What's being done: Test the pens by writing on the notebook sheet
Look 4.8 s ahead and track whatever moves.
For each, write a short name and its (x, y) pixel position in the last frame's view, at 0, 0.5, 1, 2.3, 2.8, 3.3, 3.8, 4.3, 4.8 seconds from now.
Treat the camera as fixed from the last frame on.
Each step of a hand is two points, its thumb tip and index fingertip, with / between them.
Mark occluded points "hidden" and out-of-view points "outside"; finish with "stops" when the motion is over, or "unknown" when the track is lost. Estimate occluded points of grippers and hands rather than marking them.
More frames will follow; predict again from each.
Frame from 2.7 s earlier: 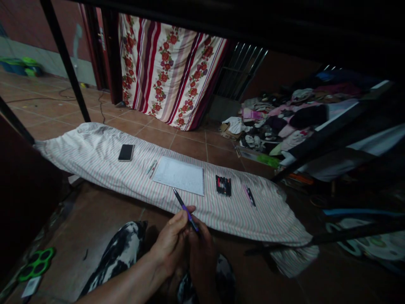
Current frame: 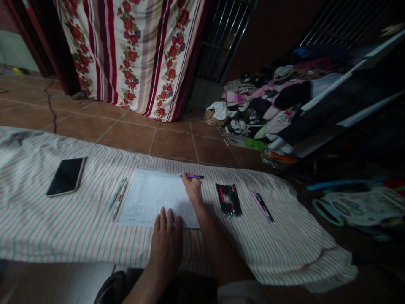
purple and black pen: (192, 177) (197, 176) hidden (238, 198) stops
left hand: (174, 232)/(180, 218) (175, 232)/(179, 218) (175, 233)/(179, 219) (172, 234)/(178, 218) (173, 233)/(178, 218) (172, 233)/(178, 219) (171, 233)/(178, 219) (173, 234)/(178, 219) (164, 227)/(169, 219)

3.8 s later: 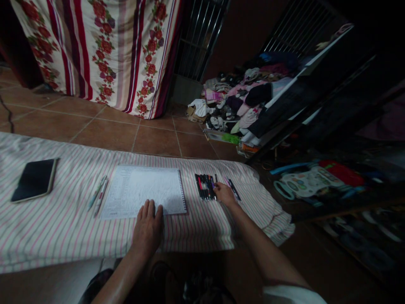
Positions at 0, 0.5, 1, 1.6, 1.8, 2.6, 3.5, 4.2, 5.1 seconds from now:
pale teal pen: (96, 193) (96, 193) (96, 193) (95, 190) (96, 190) (98, 178) (144, 191) (150, 198) (148, 199)
left hand: (154, 220)/(161, 207) (156, 220)/(161, 207) (147, 215)/(152, 208) (86, 201)/(88, 200) (85, 202)/(86, 201) (94, 190)/(98, 194) (139, 198)/(143, 189) (143, 204)/(147, 195) (143, 202)/(145, 203)
right hand: (216, 189)/(213, 185) (215, 188)/(212, 186) (193, 179)/(191, 176) (117, 195)/(113, 196) (112, 195)/(107, 196) (109, 193)/(108, 192) (152, 191)/(152, 187) (155, 191)/(156, 192) (154, 189)/(155, 193)

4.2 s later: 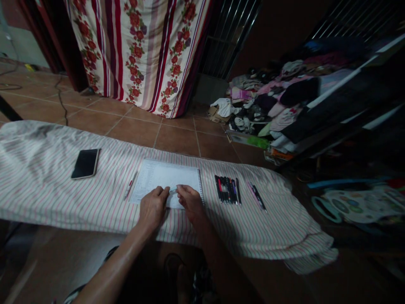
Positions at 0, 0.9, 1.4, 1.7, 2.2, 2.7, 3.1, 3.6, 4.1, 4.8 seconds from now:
left hand: (165, 196)/(169, 188) (166, 195)/(167, 195) (165, 194)/(165, 195) (164, 194)/(164, 195) (162, 195)/(163, 195) stops
right hand: (178, 186)/(177, 188) (176, 184)/(177, 188) (175, 184)/(174, 185) (174, 183)/(175, 189) (172, 184)/(172, 187) (171, 185)/(170, 182) (170, 185)/(170, 189) stops

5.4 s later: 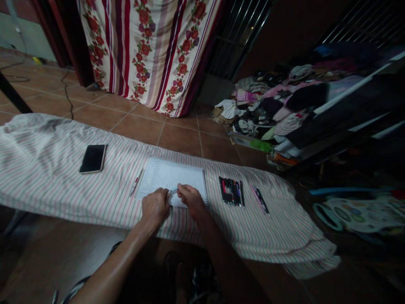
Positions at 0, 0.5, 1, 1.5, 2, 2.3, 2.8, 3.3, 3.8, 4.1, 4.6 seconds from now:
small clear pen tip cap: hidden hidden hidden hidden hidden hidden (180, 185) (182, 186) (187, 184) (196, 182) (194, 182)
right hand: (179, 184)/(178, 191) (178, 183)/(176, 187) (177, 184)/(176, 185) (177, 186)/(176, 186) (177, 186)/(177, 188) (179, 188)/(177, 185) (181, 184)/(180, 184) (183, 184)/(181, 185) (188, 180)/(187, 181) (195, 184)/(196, 182) (193, 185)/(194, 183)

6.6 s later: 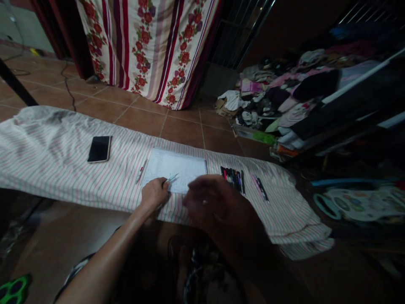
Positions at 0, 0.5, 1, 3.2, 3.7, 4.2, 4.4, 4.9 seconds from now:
right hand: (190, 186)/(188, 181) (180, 174)/(180, 176) (181, 175)/(180, 177) unknown

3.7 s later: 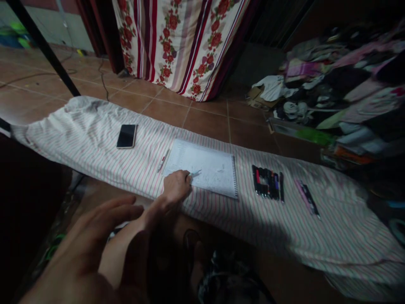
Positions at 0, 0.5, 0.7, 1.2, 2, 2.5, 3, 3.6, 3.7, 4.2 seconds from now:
thin pen ink refill: hidden hidden hidden hidden (208, 176) (216, 169) (207, 164) (219, 166) stops

